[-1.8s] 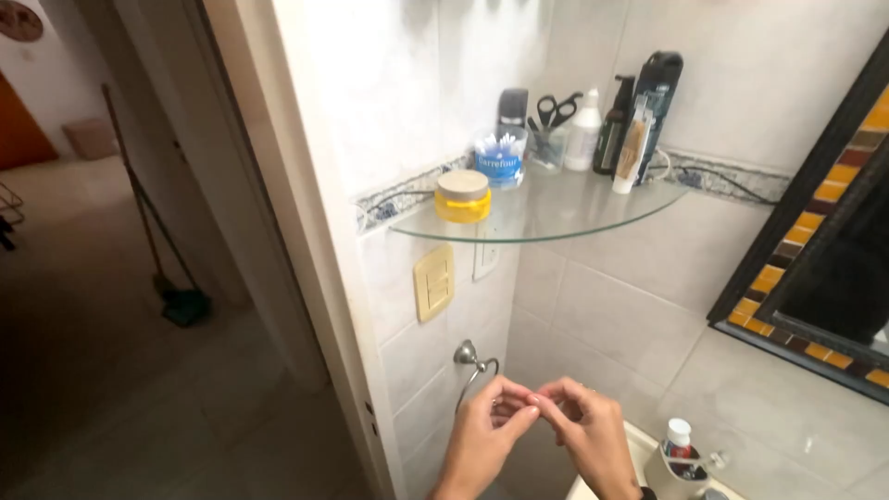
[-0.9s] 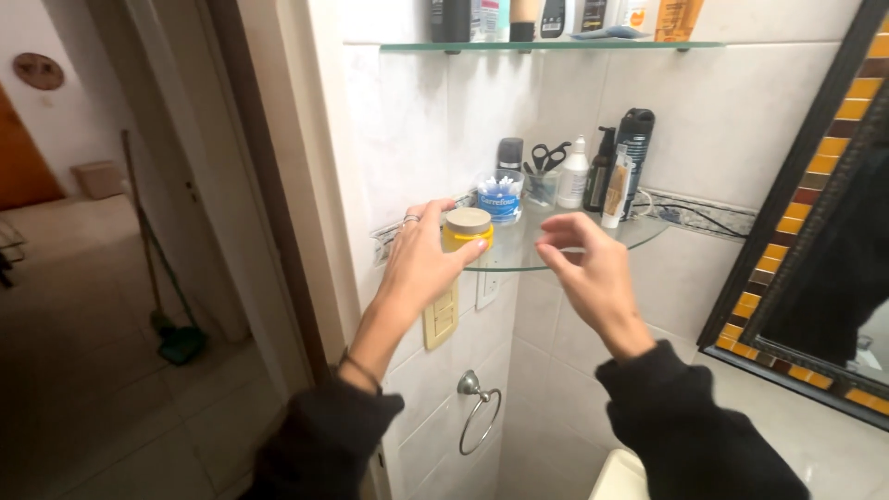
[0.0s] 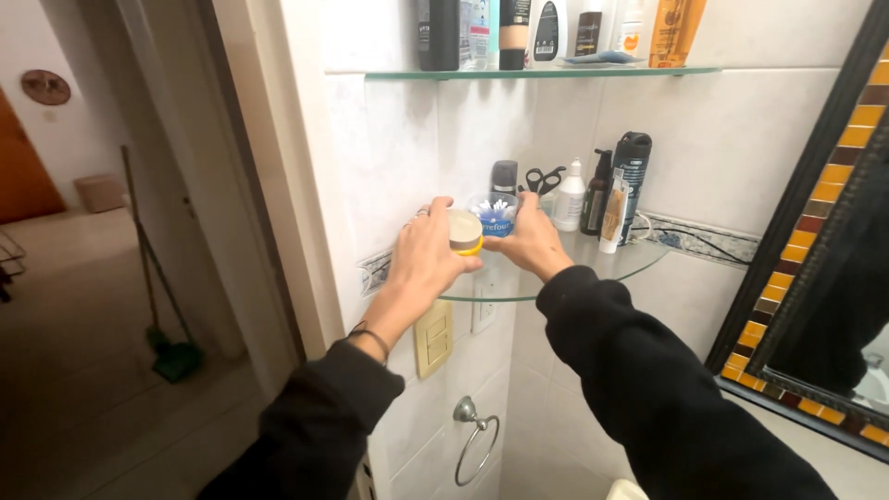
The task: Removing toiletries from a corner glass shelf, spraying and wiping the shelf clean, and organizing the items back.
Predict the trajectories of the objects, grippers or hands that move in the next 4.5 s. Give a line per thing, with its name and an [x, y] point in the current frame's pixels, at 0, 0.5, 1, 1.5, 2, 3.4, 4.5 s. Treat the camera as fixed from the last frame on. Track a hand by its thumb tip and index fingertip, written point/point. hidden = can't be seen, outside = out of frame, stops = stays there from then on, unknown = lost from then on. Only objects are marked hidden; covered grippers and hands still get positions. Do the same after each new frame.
yellow jar with beige lid: [465, 235] [460, 254] [467, 258] [469, 258] [475, 262] outside outside
cotton swab tub with blue label: [495, 218] [493, 220] [509, 228] [508, 234] [527, 240] outside outside
left hand: [480, 262]/[447, 205] [485, 280]/[446, 230] [487, 286]/[451, 236] [486, 283]/[459, 232] [497, 292]/[457, 239] outside outside
right hand: [480, 243]/[520, 197] [474, 239]/[509, 192] [486, 250]/[521, 202] [483, 260]/[517, 206] [496, 269]/[532, 212] outside outside

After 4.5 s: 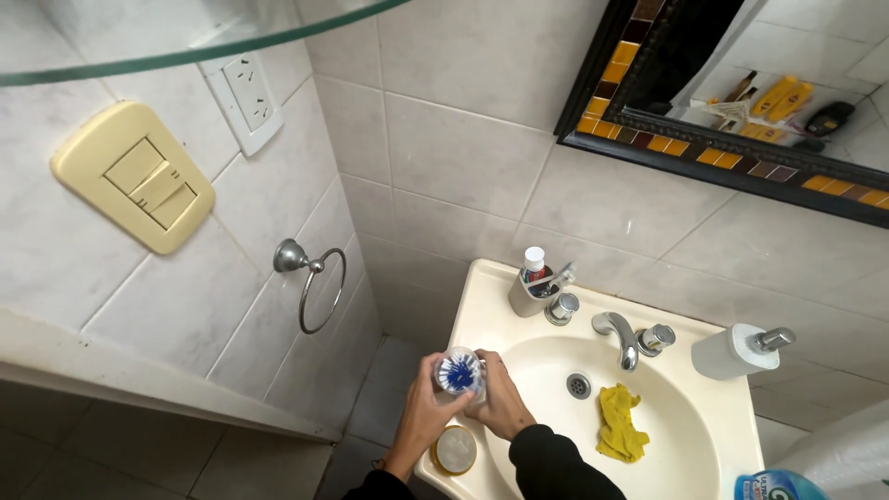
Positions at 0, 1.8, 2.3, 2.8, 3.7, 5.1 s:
cotton swab tub with blue label: [460, 374] [464, 381] [464, 382] [464, 384] [461, 375] [424, 433]
right hand: [462, 411]/[472, 354] [478, 389]/[459, 349] unknown

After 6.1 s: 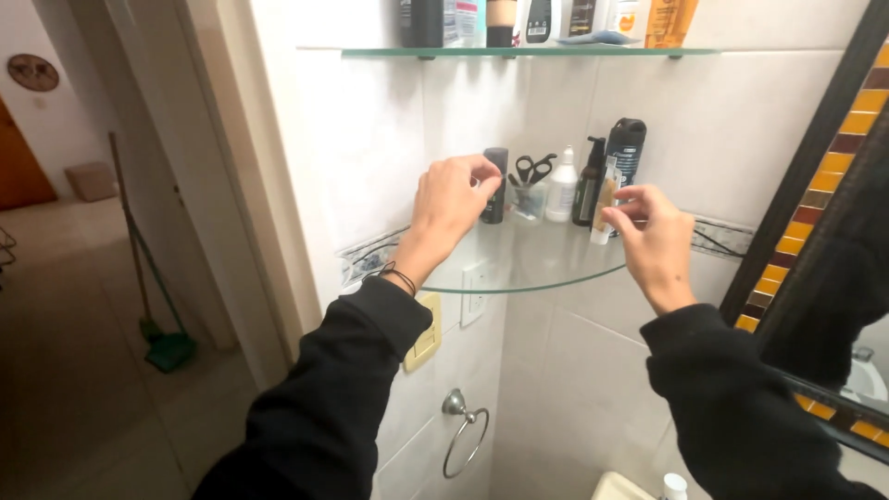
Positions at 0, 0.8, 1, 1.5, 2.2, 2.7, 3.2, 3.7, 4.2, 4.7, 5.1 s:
dark deodorant can with gray cap: [495, 187] [493, 172] [494, 171] [510, 194] [545, 243] [604, 425] outside outside outside outside outside
clear container with black scissors: [528, 196] [523, 199] [522, 201] [529, 215] [607, 251] [673, 390] [634, 494] outside outside stops
left hand: [495, 184]/[496, 176] [494, 191]/[478, 168] [492, 196]/[475, 164] [498, 198]/[494, 163] [536, 231]/[524, 197] [600, 419]/[598, 384] outside/[596, 480] outside outside outside outside
right hand: [602, 212]/[614, 196] [538, 204]/[538, 192] [533, 200]/[532, 190] [547, 216]/[549, 210] [637, 264]/[640, 255] [703, 416]/[696, 401] outside outside outside outside outside

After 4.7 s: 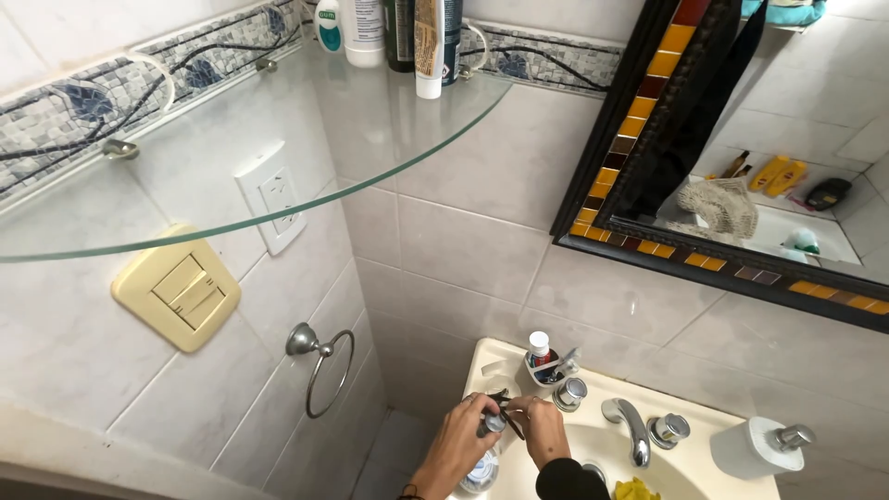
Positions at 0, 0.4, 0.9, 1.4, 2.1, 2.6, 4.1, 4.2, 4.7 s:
white dropper bottle: [363, 31] [363, 31] [363, 31] [363, 31] [363, 31] [382, 26] [353, 55] [356, 68] [338, 132]
dark spray bottle with nozzle: [399, 33] [399, 33] [399, 33] [399, 33] [399, 33] [399, 33] [389, 35] [390, 46] [397, 103]
tall black shaving foam can: [451, 37] [451, 37] [451, 37] [451, 37] [451, 37] outside outside outside [498, 17]
tan and white tube: [428, 49] [428, 49] [428, 49] [428, 49] [428, 49] [437, 42] [462, 45] [470, 60] [536, 115]
left hand: [494, 435]/[494, 417] [494, 442]/[496, 409] [490, 406]/[499, 381] [426, 205]/[433, 193] [367, 80]/[316, 23] [409, 45]/[368, 1] [421, 61]/[391, 36] [422, 69]/[392, 45] [427, 148]/[406, 94]
right hand: [513, 419]/[508, 410] [523, 413]/[509, 401] [525, 383]/[517, 376] [500, 223]/[503, 218] [409, 85]/[482, 13] [401, 67]/[465, 17] [396, 81]/[433, 44] [399, 87]/[434, 43] [476, 142]/[483, 120]

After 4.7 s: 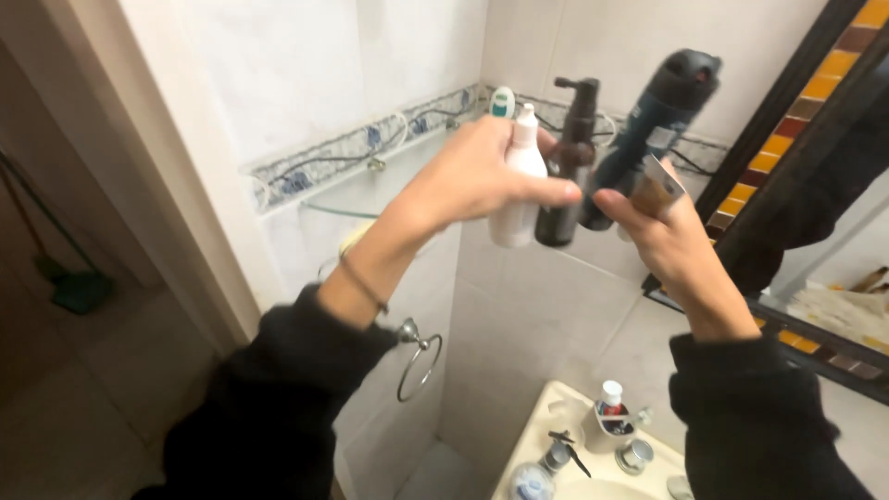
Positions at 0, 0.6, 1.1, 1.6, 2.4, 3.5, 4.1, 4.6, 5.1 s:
white dropper bottle: [518, 181] [495, 462] outside outside [473, 465] [541, 453] stops
dark spray bottle with nozzle: [567, 169] [523, 456] outside outside outside stops
tall black shaving foam can: [653, 132] [605, 445] outside outside outside stops
tan and white tube: [654, 190] [621, 491] outside outside outside hidden hidden hidden hidden
left hand: [571, 201]/[556, 160] [516, 488]/[521, 451] outside/[503, 496] outside [483, 453]/[482, 451] [555, 463]/[554, 453] [551, 470]/[554, 445] [520, 411]/[527, 397] [544, 277]/[544, 269]
right hand: [599, 202]/[607, 186] [578, 486]/[585, 441] outside outside outside unknown

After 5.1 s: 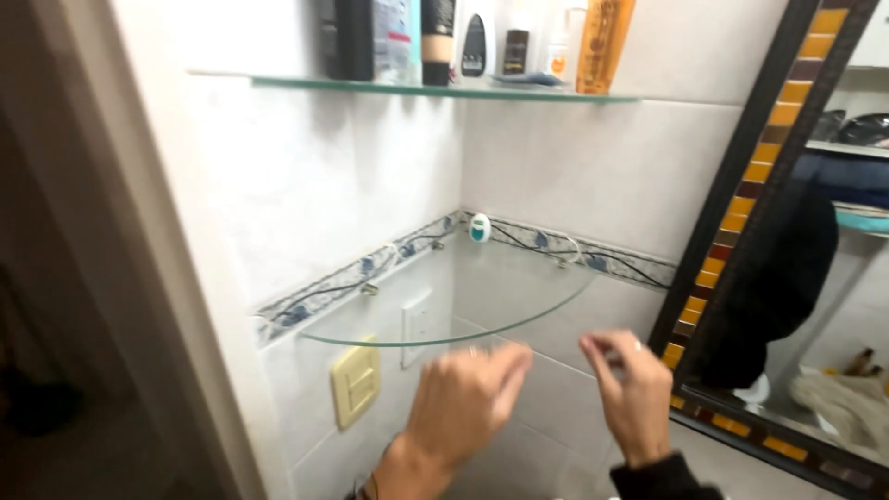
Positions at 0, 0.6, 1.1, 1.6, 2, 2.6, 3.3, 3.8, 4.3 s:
white and teal dental floss case: [479, 228] [480, 227] [478, 229] [511, 248] [568, 299] outside outside stops
left hand: [516, 368]/[514, 360] [475, 240]/[478, 221] [476, 231]/[478, 224] [509, 241]/[506, 241] [570, 292]/[571, 282] outside outside outside outside
right hand: [583, 349]/[586, 343] [535, 256]/[530, 252] [547, 262]/[545, 256] [547, 268]/[548, 256] [561, 309]/[576, 268] outside outside outside outside

